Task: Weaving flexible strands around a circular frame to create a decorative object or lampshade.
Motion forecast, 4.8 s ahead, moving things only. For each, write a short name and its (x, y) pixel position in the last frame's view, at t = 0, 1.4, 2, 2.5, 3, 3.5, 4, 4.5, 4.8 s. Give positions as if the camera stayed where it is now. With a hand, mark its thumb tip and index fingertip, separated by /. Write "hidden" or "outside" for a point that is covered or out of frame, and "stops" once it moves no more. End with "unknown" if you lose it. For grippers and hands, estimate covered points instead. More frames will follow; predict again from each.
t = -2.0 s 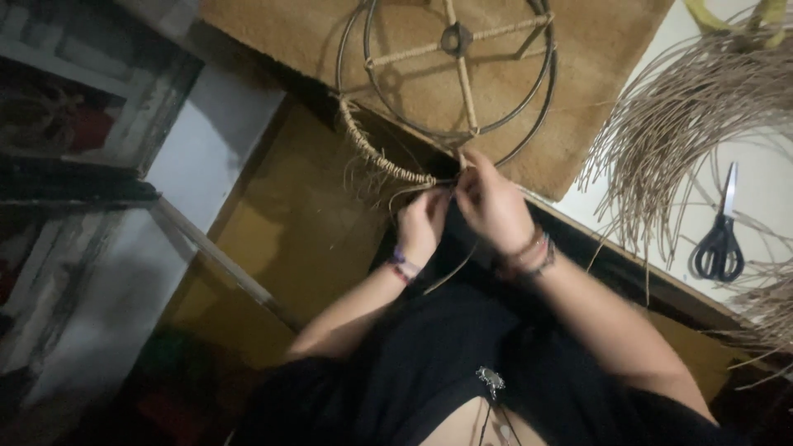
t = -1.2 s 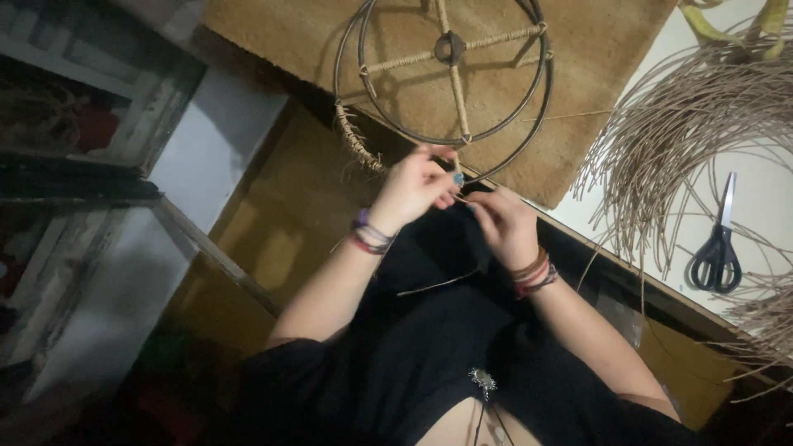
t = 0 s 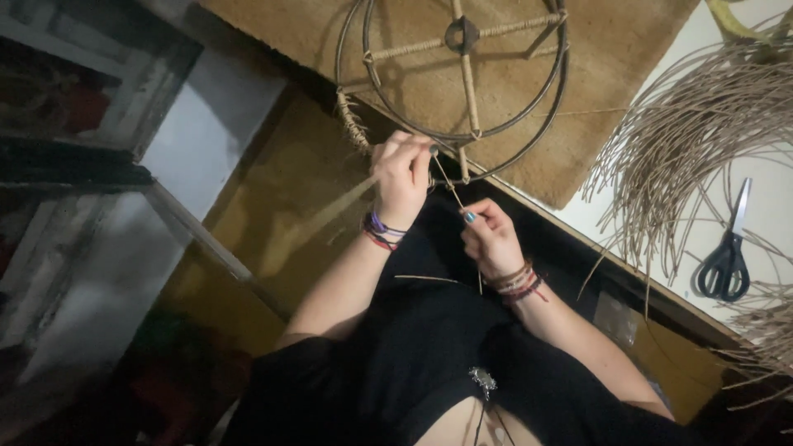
thin tan weaving strand: (446, 181) (405, 200) hidden hidden hidden hidden hidden hidden hidden
thin tan weaving strand: hidden hidden hidden hidden (736, 246) (580, 268) (588, 263) (570, 256) (564, 257)
left hand: (428, 142)/(434, 149) (382, 216)/(391, 210) (421, 209)/(406, 211) (630, 292)/(648, 301) (647, 210)/(674, 196) (525, 146)/(543, 165) (548, 191)/(574, 177) (569, 228)/(599, 222) (545, 206)/(566, 222)
right hand: (468, 214)/(463, 211) (445, 186)/(446, 177) (551, 232)/(554, 213) (771, 120)/(754, 121) (758, 182)/(743, 178) (692, 276)/(670, 278) (610, 284)/(600, 276) (586, 278)/(574, 273) (583, 272)/(571, 270)

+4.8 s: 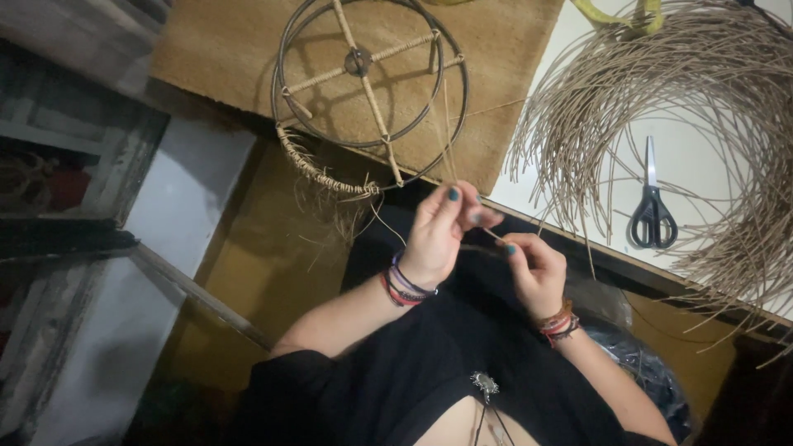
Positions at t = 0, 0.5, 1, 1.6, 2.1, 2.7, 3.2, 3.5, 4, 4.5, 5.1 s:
thin tan weaving strand: (486, 230) (447, 217) (403, 226) (365, 271) (384, 217) (388, 214) (382, 231) (387, 198) (382, 188) (392, 235) (350, 207)
left hand: (453, 188)/(476, 198) (387, 146)/(405, 146) (339, 207)/(381, 202) (395, 211)/(380, 176) (395, 252)/(391, 255) (336, 157)/(352, 144) (392, 241)/(384, 192) (382, 181)/(388, 186) (346, 142)/(350, 146) (383, 220)/(392, 222) (367, 235)/(383, 229)
right hand: (509, 242)/(501, 243) (496, 265)/(488, 272) (510, 256)/(494, 257) (383, 182)/(385, 185) (410, 223)/(392, 221) (404, 215)/(400, 214) (398, 213)/(389, 217) (405, 204)/(397, 195) (413, 220)/(408, 215) (396, 248)/(388, 241) (459, 236)/(448, 221)

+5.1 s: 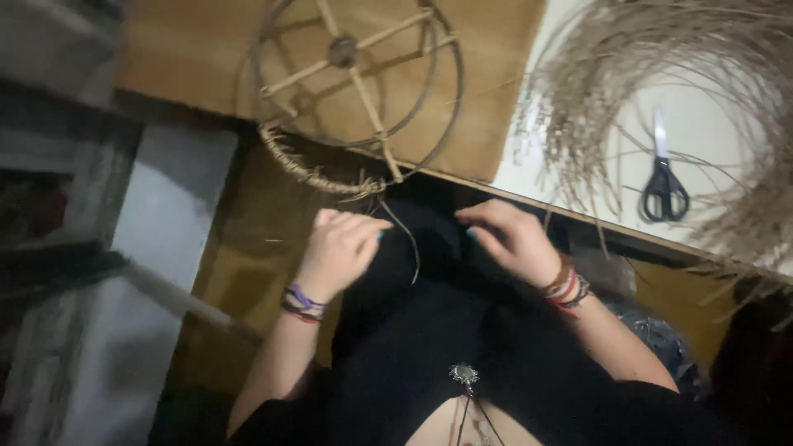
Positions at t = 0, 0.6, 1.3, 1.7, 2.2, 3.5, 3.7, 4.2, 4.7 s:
thin tan weaving strand: hidden hidden (608, 178) (506, 165) (533, 192) (434, 195) (422, 216) (335, 205) (353, 202)
left hand: (374, 235)/(390, 228) (555, 224)/(570, 223) (571, 86)/(603, 77) (430, 56)/(445, 57) (533, 183)/(556, 172) (367, 153)/(390, 162) (350, 193)/(383, 188) (402, 215)/(385, 178) (393, 205)/(397, 201)
right hand: (472, 229)/(459, 214) (619, 68)/(609, 64) (675, 191)/(657, 198) (690, 222)/(676, 234) (544, 214)/(529, 213) (514, 243)/(511, 247) (516, 243)/(510, 245) (407, 176)/(409, 178) (400, 196)/(390, 155)

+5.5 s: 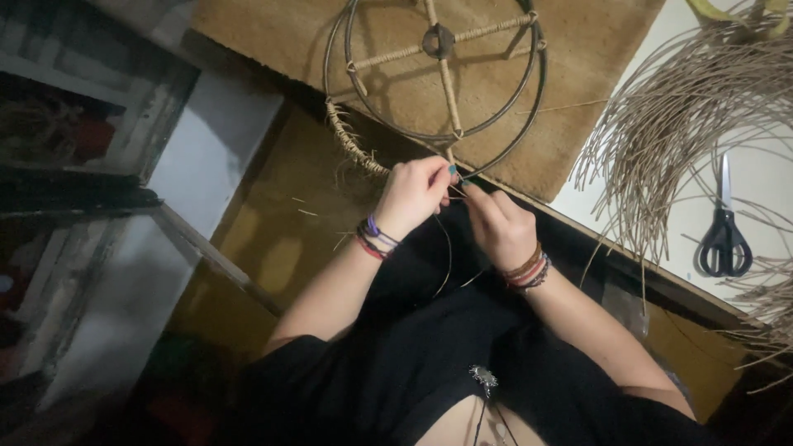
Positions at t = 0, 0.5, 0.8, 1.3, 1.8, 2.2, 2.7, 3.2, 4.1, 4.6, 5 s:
thin tan weaving strand: (456, 195) (441, 233) (446, 199) (446, 193) (445, 194) (463, 233) (386, 243) hidden hidden hidden hidden
thin tan weaving strand: hidden hidden hidden hidden hidden hidden hidden hidden (687, 172) (520, 214) (590, 228)
left hand: (452, 171)/(451, 187) (415, 214)/(435, 204) (459, 224)/(466, 200) (402, 131)/(413, 142) (387, 129)/(392, 163) (454, 226)/(452, 229) (382, 229)/(384, 225) (573, 249)/(574, 253) (601, 165)/(632, 155) (448, 111)/(469, 126) (589, 223)/(612, 211)
right hand: (472, 201)/(467, 189) (460, 203)/(458, 219) (462, 203)/(452, 213) (467, 212)/(463, 216) (463, 214)/(458, 221) (476, 242)/(464, 249) (516, 232)/(498, 226) (720, 131)/(711, 120) (719, 178)/(699, 186) (716, 276)/(695, 272) (607, 251)/(598, 243)

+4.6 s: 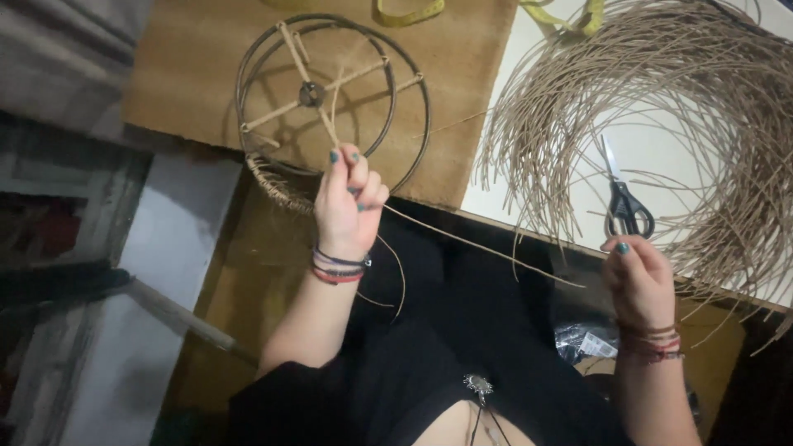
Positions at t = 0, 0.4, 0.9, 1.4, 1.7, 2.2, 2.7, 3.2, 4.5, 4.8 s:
round wire lampshade frame: (331, 111) (331, 111) (331, 111) (331, 111) (331, 111) (331, 111) (328, 115) (311, 118) stops
thin tan weaving strand: (428, 225) (478, 230) (470, 236) (423, 213) (417, 215) (381, 272) (317, 275) (367, 237) (352, 226) (358, 220)
left hand: (334, 151)/(354, 160) (470, 222)/(487, 208) (483, 247)/(500, 247) (382, 180)/(390, 176) (379, 179)/(392, 179) (386, 249)/(382, 208) (398, 229)/(383, 220) (384, 277)/(385, 280) (352, 224)/(371, 239) (307, 175)/(320, 210)
right hand: (622, 245)/(605, 246) (502, 243)/(494, 237) (484, 249)/(477, 255) (496, 255)/(483, 260) (484, 264)/(480, 266) (451, 245)/(438, 244) (367, 210)/(372, 209) (390, 249)/(372, 240) (382, 230)/(377, 235) (388, 228)/(389, 227)

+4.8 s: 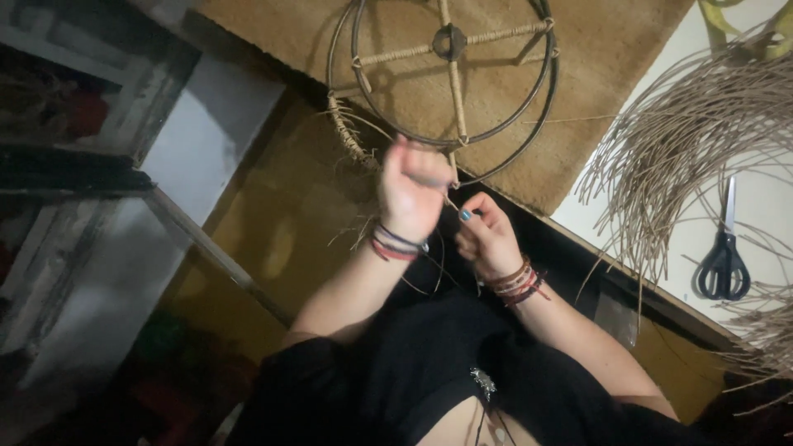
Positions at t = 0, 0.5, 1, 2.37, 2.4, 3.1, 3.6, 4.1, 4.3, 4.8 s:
round wire lampshade frame: (444, 67) (444, 67) (444, 67) (436, 68) (435, 66) (438, 47) (427, 37) (417, 19) stops
thin tan weaving strand: (449, 201) (445, 191) (429, 215) (388, 219) (388, 219) hidden hidden hidden hidden hidden
left hand: (403, 134)/(404, 176) (374, 105)/(383, 140) (471, 239)/(477, 271) (459, 193)/(456, 170) (459, 191)/(458, 170) (421, 184)/(408, 163) (332, 146)/(336, 142) (325, 102)/(322, 97) (325, 97)/(321, 92) (325, 96)/(318, 89)
right hand: (463, 213)/(464, 212) (465, 223)/(467, 222) (459, 233)/(457, 239) (460, 185)/(460, 177) (459, 183)/(460, 179) (477, 167)/(477, 160) (452, 170)/(451, 160) (450, 160)/(449, 150) stops

